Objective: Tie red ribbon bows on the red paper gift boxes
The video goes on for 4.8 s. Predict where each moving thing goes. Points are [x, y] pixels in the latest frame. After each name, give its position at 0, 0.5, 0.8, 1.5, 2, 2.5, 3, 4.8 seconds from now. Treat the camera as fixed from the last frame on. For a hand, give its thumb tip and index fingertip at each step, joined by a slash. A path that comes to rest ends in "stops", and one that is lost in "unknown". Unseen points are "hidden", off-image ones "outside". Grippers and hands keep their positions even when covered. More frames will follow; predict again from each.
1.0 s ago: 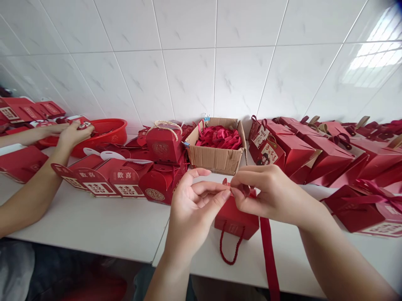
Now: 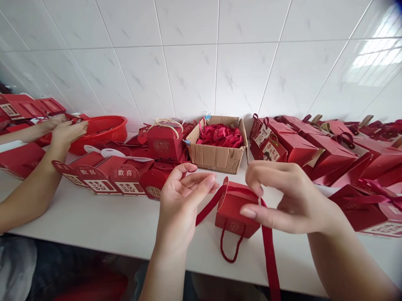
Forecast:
left hand: [215, 177]/[195, 169] [218, 175]/[217, 178] [227, 178]/[230, 178] [238, 185]/[239, 186] [221, 173]/[230, 172] [228, 178]/[233, 190] [221, 173]/[228, 192] [176, 179]/[180, 184]
right hand: [248, 203]/[268, 206] [258, 193]/[274, 205] [242, 183]/[231, 184] [240, 188]/[252, 196] [256, 166]/[255, 179] [256, 153]/[246, 167] [291, 131]/[300, 145] [351, 186]/[314, 194]

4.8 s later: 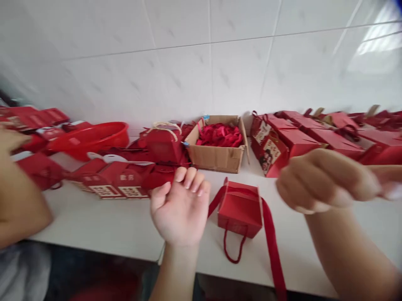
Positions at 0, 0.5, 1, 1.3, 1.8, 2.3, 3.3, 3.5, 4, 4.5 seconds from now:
red satin ribbon: [252, 195] [252, 195] [252, 195] [252, 195] [256, 195] [258, 196] [270, 197] [266, 195] [260, 192] [265, 188]
left hand: [172, 184]/[176, 188] [163, 196]/[173, 206] [195, 177]/[179, 175] [223, 183]/[221, 191] [218, 182]/[209, 194] [191, 174]/[189, 180] [207, 150]/[209, 141] [216, 145]/[216, 138] [220, 142]/[222, 132] [228, 125]/[235, 110]

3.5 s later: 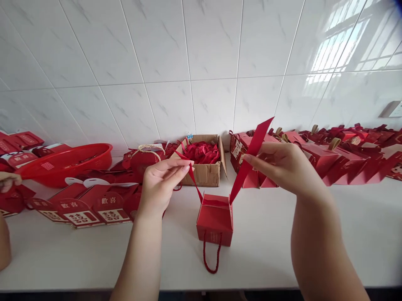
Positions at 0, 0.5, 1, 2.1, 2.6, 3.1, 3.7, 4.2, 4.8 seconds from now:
small red gift box with cord handle: [215, 222] [215, 222] [215, 222] [215, 222] [219, 206] [218, 198] [215, 202] stops
red satin ribbon: [222, 203] [216, 202] [219, 199] [212, 198] [216, 189] [216, 183] [214, 186] stops
left hand: [189, 169]/[188, 164] [192, 166]/[192, 159] [197, 154]/[200, 144] [195, 150]/[198, 140] [196, 148]/[197, 134] [200, 150]/[199, 132] [196, 147]/[194, 131] [196, 147]/[194, 133] [204, 149]/[198, 142]
right hand: [246, 159]/[251, 168] [240, 153]/[241, 160] [242, 145]/[239, 155] [234, 145]/[234, 149] [239, 138]/[239, 143] [239, 137]/[238, 141] [239, 137]/[238, 142] [238, 138]/[238, 143] [224, 146]/[224, 149]

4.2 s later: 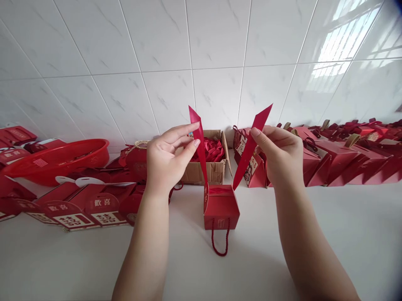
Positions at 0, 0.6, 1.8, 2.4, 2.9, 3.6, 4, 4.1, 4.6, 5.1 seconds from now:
red satin ribbon: [221, 192] [221, 191] [221, 152] [216, 168] [215, 160] [212, 153] [212, 154] [213, 156] [220, 179] [218, 188]
left hand: [200, 143]/[199, 125] [211, 145]/[204, 136] [223, 149]/[221, 147] [218, 157]/[218, 166] [208, 160]/[219, 164] [213, 152]/[213, 148] [193, 154]/[200, 148] [193, 155]/[197, 149] [178, 175]/[170, 174] [185, 188]/[183, 181]
right hand: [253, 131]/[252, 138] [235, 141]/[234, 144] [223, 147]/[226, 162] [225, 164]/[221, 169] [224, 159]/[218, 165] [221, 153]/[216, 153] [230, 146]/[224, 148] [233, 146]/[229, 150] [259, 171]/[259, 173] [256, 181]/[260, 184]

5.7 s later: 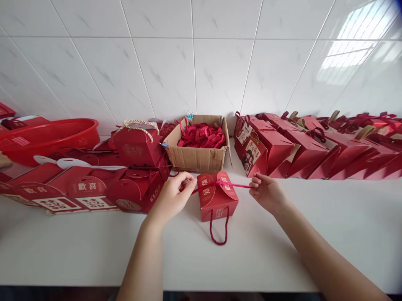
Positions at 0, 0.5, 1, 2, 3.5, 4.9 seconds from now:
small red gift box with cord handle: [217, 197] [218, 197] [217, 197] [217, 197] [219, 199] [239, 224]
red satin ribbon: [217, 182] [217, 186] [217, 185] [215, 187] [217, 186] [239, 199]
left hand: [197, 181]/[196, 186] [205, 192]/[189, 197] [207, 189]/[192, 197] [211, 192]/[205, 195] [181, 165]/[178, 165] [227, 159]/[215, 153]
right hand: [254, 175]/[259, 176] [261, 175]/[266, 175] [243, 177]/[249, 182] [251, 169]/[251, 181] [283, 155]/[279, 160] [297, 101]/[298, 113]

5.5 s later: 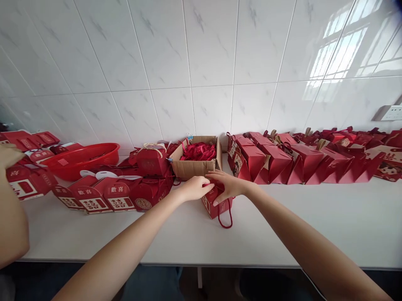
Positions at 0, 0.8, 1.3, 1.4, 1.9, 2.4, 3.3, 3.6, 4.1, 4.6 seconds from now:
red satin ribbon: [217, 186] [213, 189] [212, 189] [212, 189] [212, 187] [212, 186] [210, 189] [209, 190] stops
left hand: [216, 186]/[204, 193] [205, 187]/[199, 194] [207, 185]/[199, 194] [206, 185]/[199, 194] [207, 183]/[202, 193] [206, 182]/[201, 193] [200, 187]/[191, 195] [183, 177]/[182, 176] [187, 137]/[193, 139] [211, 135]/[204, 135]
right hand: [216, 207]/[205, 176] [208, 207]/[204, 181] [205, 198]/[206, 188] [208, 195]/[207, 189] [210, 197]/[212, 192] [217, 193]/[220, 195] [224, 203]/[226, 193] [232, 216]/[230, 204] [245, 162]/[237, 156] [212, 135]/[221, 146]

